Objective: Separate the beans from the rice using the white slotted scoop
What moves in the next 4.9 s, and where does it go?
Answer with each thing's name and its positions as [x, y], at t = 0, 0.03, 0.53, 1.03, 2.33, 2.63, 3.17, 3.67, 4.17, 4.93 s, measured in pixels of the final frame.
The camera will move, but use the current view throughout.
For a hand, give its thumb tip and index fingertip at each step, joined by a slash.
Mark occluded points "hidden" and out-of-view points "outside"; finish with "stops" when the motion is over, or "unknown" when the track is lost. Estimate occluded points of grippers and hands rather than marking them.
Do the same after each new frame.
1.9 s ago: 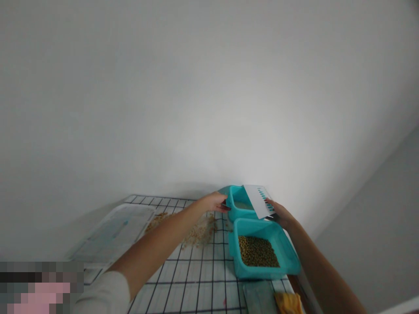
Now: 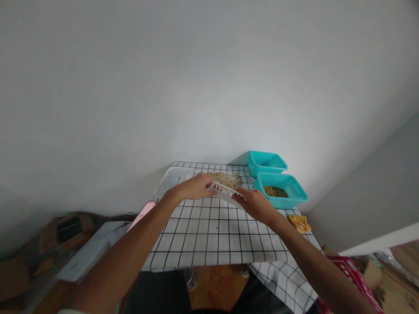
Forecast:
white slotted scoop: [227, 193] [226, 194] [222, 173] [218, 173] [220, 180] [221, 182] [222, 174] [223, 175] [221, 180] [221, 186]
left hand: [217, 195]/[221, 192] [217, 195]/[219, 194] [214, 174]/[215, 175] [213, 176]/[211, 177] [213, 183]/[213, 182] [212, 184]/[212, 185] [215, 175]/[214, 177] [216, 178]/[213, 179] [214, 182]/[212, 184] [213, 189]/[211, 191]
right hand: [235, 198]/[234, 198] [234, 198]/[233, 198] [234, 173]/[232, 169] [230, 171]/[228, 169] [231, 180]/[229, 178] [232, 182]/[230, 179] [234, 173]/[234, 171] [234, 174]/[232, 170] [232, 179]/[229, 177] [233, 186]/[231, 184]

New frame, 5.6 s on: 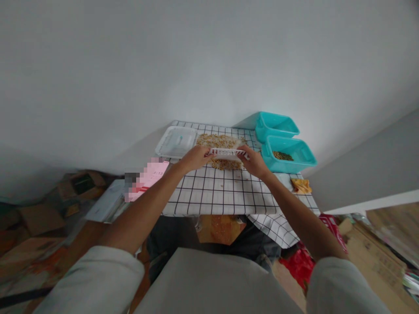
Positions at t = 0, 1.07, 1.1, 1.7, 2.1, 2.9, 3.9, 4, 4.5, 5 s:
white slotted scoop: [227, 154] [235, 141] [235, 140] [234, 150] [232, 157] [217, 139] [212, 141] [212, 142] [214, 147] [214, 148]
left hand: [216, 155]/[212, 158] [225, 144]/[223, 142] [226, 145]/[224, 142] [225, 150]/[222, 154] [222, 157]/[223, 159] [204, 141]/[205, 144] [201, 143]/[201, 145] [200, 144]/[201, 145] [202, 150]/[201, 154] [200, 153]/[199, 158]
right hand: [239, 155]/[237, 153] [249, 139]/[246, 139] [248, 140]/[246, 139] [249, 152]/[247, 153] [249, 159]/[245, 161] [233, 138]/[230, 140] [228, 139]/[225, 140] [228, 140]/[225, 141] [231, 145]/[227, 146] [229, 145]/[225, 146]

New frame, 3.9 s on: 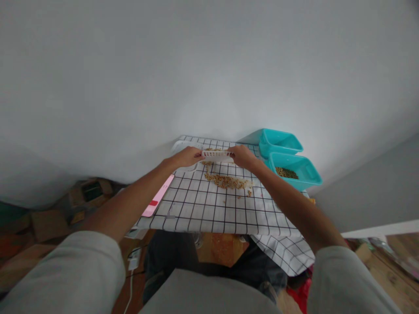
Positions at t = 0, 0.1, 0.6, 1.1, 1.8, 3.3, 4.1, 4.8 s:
white slotted scoop: [217, 156] [216, 157] [218, 162] [218, 163] [221, 172] [240, 171] [238, 178] [300, 167]
teal tub of beans: [294, 172] [294, 172] [294, 172] [294, 172] [294, 172] [294, 172] [294, 172] [286, 175]
small pile of beans and rice: [227, 182] [227, 182] [227, 182] [227, 182] [229, 183] [226, 185] [228, 186] [239, 189]
left hand: [205, 158]/[206, 159] [205, 159]/[206, 160] [206, 165]/[205, 169] [204, 168]/[203, 172] [208, 178]/[211, 177] [233, 167]/[237, 170] [231, 172]/[235, 173] [278, 160]/[272, 163]
right hand: [232, 154]/[228, 155] [232, 155]/[229, 156] [234, 160]/[230, 161] [233, 161]/[228, 161] [236, 166]/[230, 166] [257, 178]/[249, 173] [256, 187]/[251, 182] [314, 161]/[310, 166]

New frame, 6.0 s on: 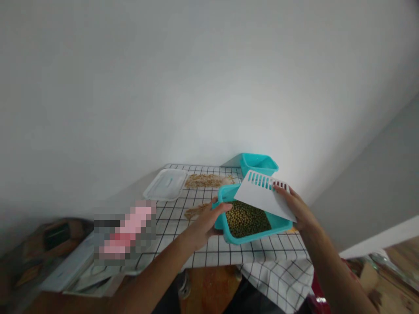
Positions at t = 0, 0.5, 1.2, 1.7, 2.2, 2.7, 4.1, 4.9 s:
white slotted scoop: [264, 194] [279, 213] [271, 211] [255, 212] [230, 212] [228, 212] [235, 229] [220, 239]
teal tub of beans: [252, 216] outside outside outside [211, 313] [214, 308] [221, 297] [200, 296]
left hand: [231, 206]/[231, 200] outside/[189, 308] [186, 301]/[198, 292] [180, 309]/[181, 297] [186, 282]/[190, 281] [191, 282]/[196, 278] [194, 277]/[202, 272] [176, 278]/[184, 274]
right hand: [275, 188]/[271, 187] [288, 222]/[281, 218] [278, 223]/[278, 217] [262, 217]/[262, 213] [241, 214]/[239, 213] [238, 215]/[237, 214] [243, 241]/[241, 233] [230, 250]/[223, 245]

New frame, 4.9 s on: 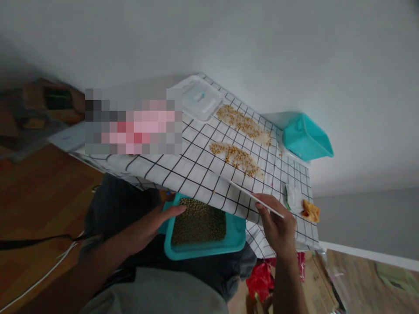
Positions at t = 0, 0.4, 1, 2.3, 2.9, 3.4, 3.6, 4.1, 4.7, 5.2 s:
white slotted scoop: [250, 194] [273, 220] [274, 187] [263, 198] [248, 228] [253, 174] [247, 184] [243, 185] [247, 174] [238, 212]
teal tub of beans: [204, 228] [203, 227] [213, 229] [218, 230] [212, 232] [210, 230] [209, 229] stops
left hand: [188, 204]/[193, 203] [186, 201]/[194, 196] [198, 205]/[205, 202] [204, 206]/[209, 201] [201, 206]/[207, 202] [192, 204]/[199, 200] [192, 203]/[199, 200] stops
right hand: [260, 210]/[254, 201] [271, 228]/[268, 217] [284, 199]/[282, 194] [277, 213]/[273, 204] [266, 243]/[261, 231] [260, 188]/[256, 178] [260, 201]/[255, 189] [258, 201]/[252, 188] [259, 189]/[254, 180] [254, 229]/[248, 216]

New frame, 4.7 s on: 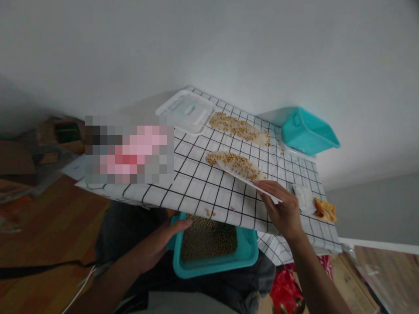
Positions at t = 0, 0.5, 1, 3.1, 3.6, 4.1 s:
white slotted scoop: [247, 181] [243, 224] [248, 207] [241, 200] [260, 161] [220, 167]
teal tub of beans: [213, 244] [213, 245] hidden [200, 247] [211, 250] [198, 246]
small pile of beans and rice: [236, 164] [236, 164] [236, 164] [236, 164] [236, 164] [230, 157]
right hand: [263, 196]/[256, 187] [263, 242]/[254, 228] [262, 228]/[256, 215] [256, 210]/[249, 204] [275, 171]/[268, 165] [239, 181]/[227, 170]

